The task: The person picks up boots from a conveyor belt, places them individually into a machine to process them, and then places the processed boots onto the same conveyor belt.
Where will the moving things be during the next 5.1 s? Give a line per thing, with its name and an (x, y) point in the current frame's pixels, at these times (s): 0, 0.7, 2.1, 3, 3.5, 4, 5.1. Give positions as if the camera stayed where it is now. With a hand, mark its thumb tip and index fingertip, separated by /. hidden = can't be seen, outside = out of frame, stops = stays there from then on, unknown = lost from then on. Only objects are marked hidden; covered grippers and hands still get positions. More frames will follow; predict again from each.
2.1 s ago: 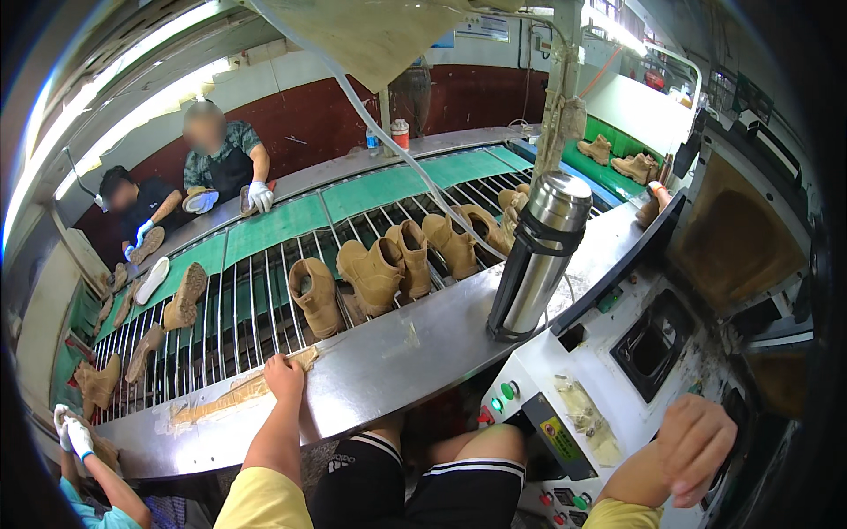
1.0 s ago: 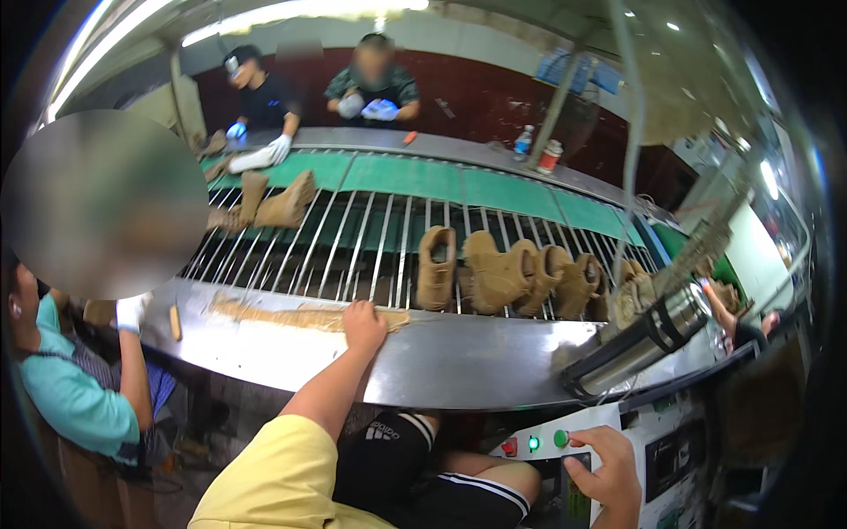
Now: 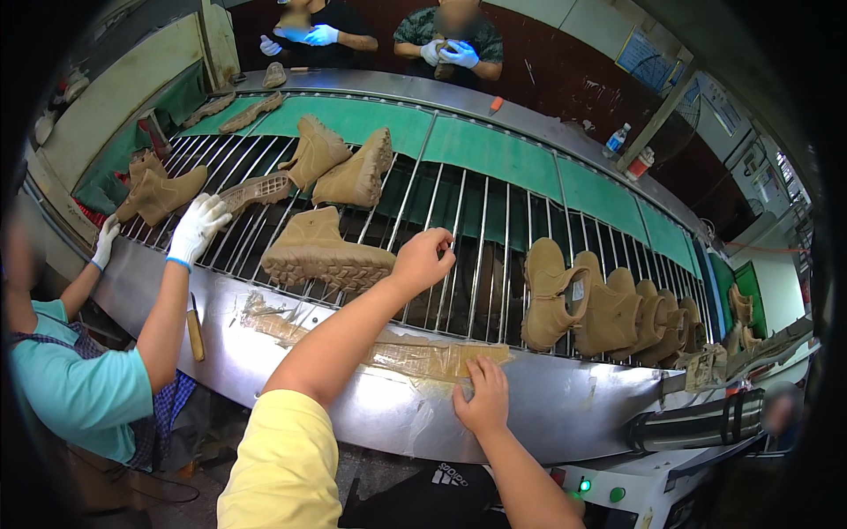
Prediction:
tan suede boot: (318, 254) (343, 260) outside hidden outside hidden hidden
left hand: (448, 251)/(448, 240) (331, 209)/(308, 208) (556, 489)/(549, 476) (498, 403)/(493, 411) (507, 397)/(501, 409) (543, 483)/(537, 481) (472, 364)/(473, 364)
right hand: (459, 388)/(470, 364) (452, 385)/(463, 362) outside/(591, 497) unknown

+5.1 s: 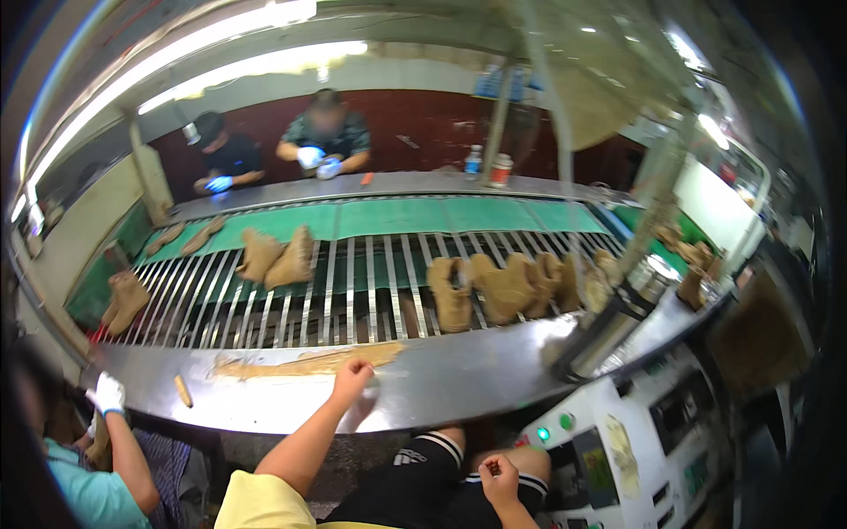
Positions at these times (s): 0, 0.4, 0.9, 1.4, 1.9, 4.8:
tan suede boot: (291, 261) (291, 261) (294, 262) (319, 286) (527, 486) hidden
left hand: (370, 368)/(371, 369) (292, 300)/(285, 302) (270, 276)/(262, 286) (315, 262)/(312, 261) (449, 484)/(427, 476) (416, 372)/(419, 369)
right hand: (481, 464)/(485, 466) (432, 415)/(435, 415) (424, 414)/(425, 414) (417, 412)/(420, 413) (517, 479)/(485, 441) unknown

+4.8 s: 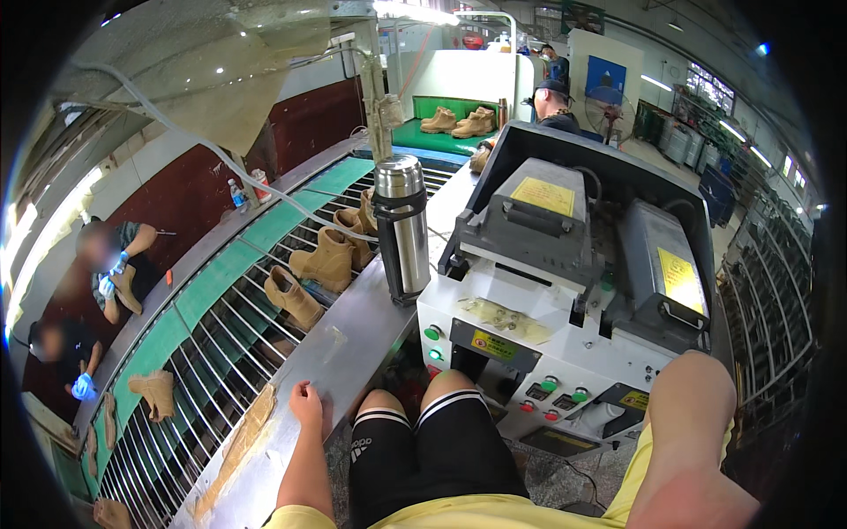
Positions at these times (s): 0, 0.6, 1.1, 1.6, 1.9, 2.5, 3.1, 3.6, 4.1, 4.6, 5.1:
tan suede boot: hidden hidden hidden hidden hidden hidden (659, 281) (659, 281) (659, 268) (658, 273) (696, 350)
tan suede boot: (155, 393) (155, 393) (155, 393) (155, 393) (159, 384) (236, 391) (328, 442) (341, 424) (345, 385) (341, 381) (332, 390)
left hand: (307, 388)/(307, 384) (311, 387)/(312, 383) (274, 399)/(277, 396) (166, 425)/(165, 430) (161, 410)/(165, 417) (203, 391)/(206, 396) (306, 478)/(308, 475) (288, 447)/(307, 442) (302, 403)/(320, 405) (301, 408)/(316, 408) (303, 414)/(297, 409)

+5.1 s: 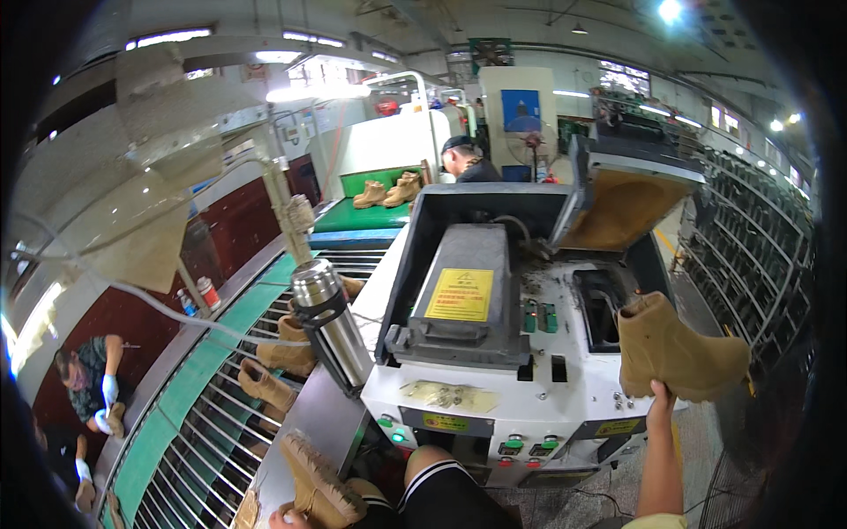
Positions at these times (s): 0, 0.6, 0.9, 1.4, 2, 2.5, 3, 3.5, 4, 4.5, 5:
tan suede boot: (675, 354) (245, 450) (208, 443) (244, 425) stops
tan suede boot: (318, 485) (312, 508) (326, 488) (327, 488) (426, 456) (625, 301) (620, 292) (614, 297) (618, 304) stops
left hand: (296, 510)/(290, 506) (252, 509)/(260, 476) (217, 452)/(214, 450) (264, 468)/(255, 463) (402, 502)/(388, 454) (310, 480)/(312, 477) (307, 484)/(309, 485) (308, 485)/(309, 487) (416, 472)/(415, 467) (555, 458)/(560, 452) (307, 517)/(307, 518)
right hand: (654, 386)/(662, 367) (318, 474)/(305, 457) (350, 492)/(358, 455) (351, 501)/(350, 473) (489, 467)/(450, 456) (647, 333)/(658, 288) (623, 291)/(640, 258) (612, 302)/(630, 275) (646, 347)/(650, 341) (661, 434)/(658, 444) (484, 428)/(476, 414)

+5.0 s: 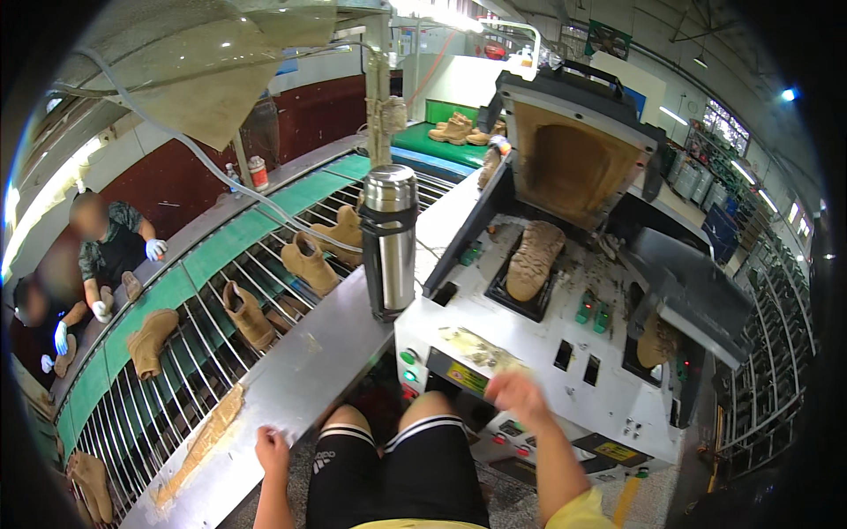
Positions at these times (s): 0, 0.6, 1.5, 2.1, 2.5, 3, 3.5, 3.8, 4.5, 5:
tan suede boot: (533, 261) (540, 265) (321, 380) (194, 390) (204, 349) (219, 341) stops
tan suede boot: (151, 341) (151, 341) (151, 341) (151, 341) (151, 341) (151, 341) (163, 329) (169, 370) (183, 394) (284, 461)
left hand: (279, 433)/(278, 433) (261, 458)/(261, 466) (279, 442)/(301, 403) (205, 399)/(193, 396) (225, 369)/(202, 363) (166, 369)/(167, 373) (149, 347)/(153, 355) (143, 351)/(148, 365) (149, 381)/(150, 391) (229, 478)/(231, 471)
right hand: (497, 400)/(494, 382) (529, 251)/(547, 249) (358, 423)/(357, 390) (351, 430)/(348, 420) (294, 403)/(293, 400) (266, 407)/(267, 407) (263, 408)/(267, 409) (260, 406)/(263, 406) (254, 410)/(256, 408) (306, 487)/(297, 453)

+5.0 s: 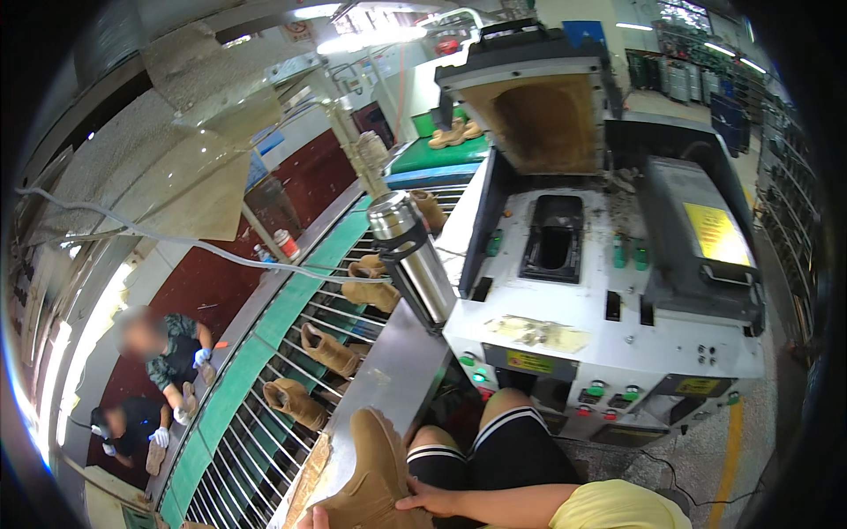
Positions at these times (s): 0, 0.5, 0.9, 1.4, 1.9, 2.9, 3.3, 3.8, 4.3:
tan suede boot: (371, 483) (537, 345) (583, 211) (578, 225) (564, 226) stops
left hand: (321, 508)/(324, 504) (466, 407)/(473, 395) (500, 416)/(503, 414) (499, 416)/(502, 414) (493, 415)/(496, 414) (491, 419)/(493, 421) (482, 418)/(482, 424) (453, 442)/(457, 440) (440, 367)/(455, 359)
right hand: (396, 503)/(387, 476) (567, 368)/(582, 307) (581, 202)/(612, 171) (566, 204)/(595, 184) (554, 208)/(579, 199) (546, 248)/(558, 216) (563, 255)/(562, 214) (544, 250)/(550, 217) (687, 286)/(690, 270)

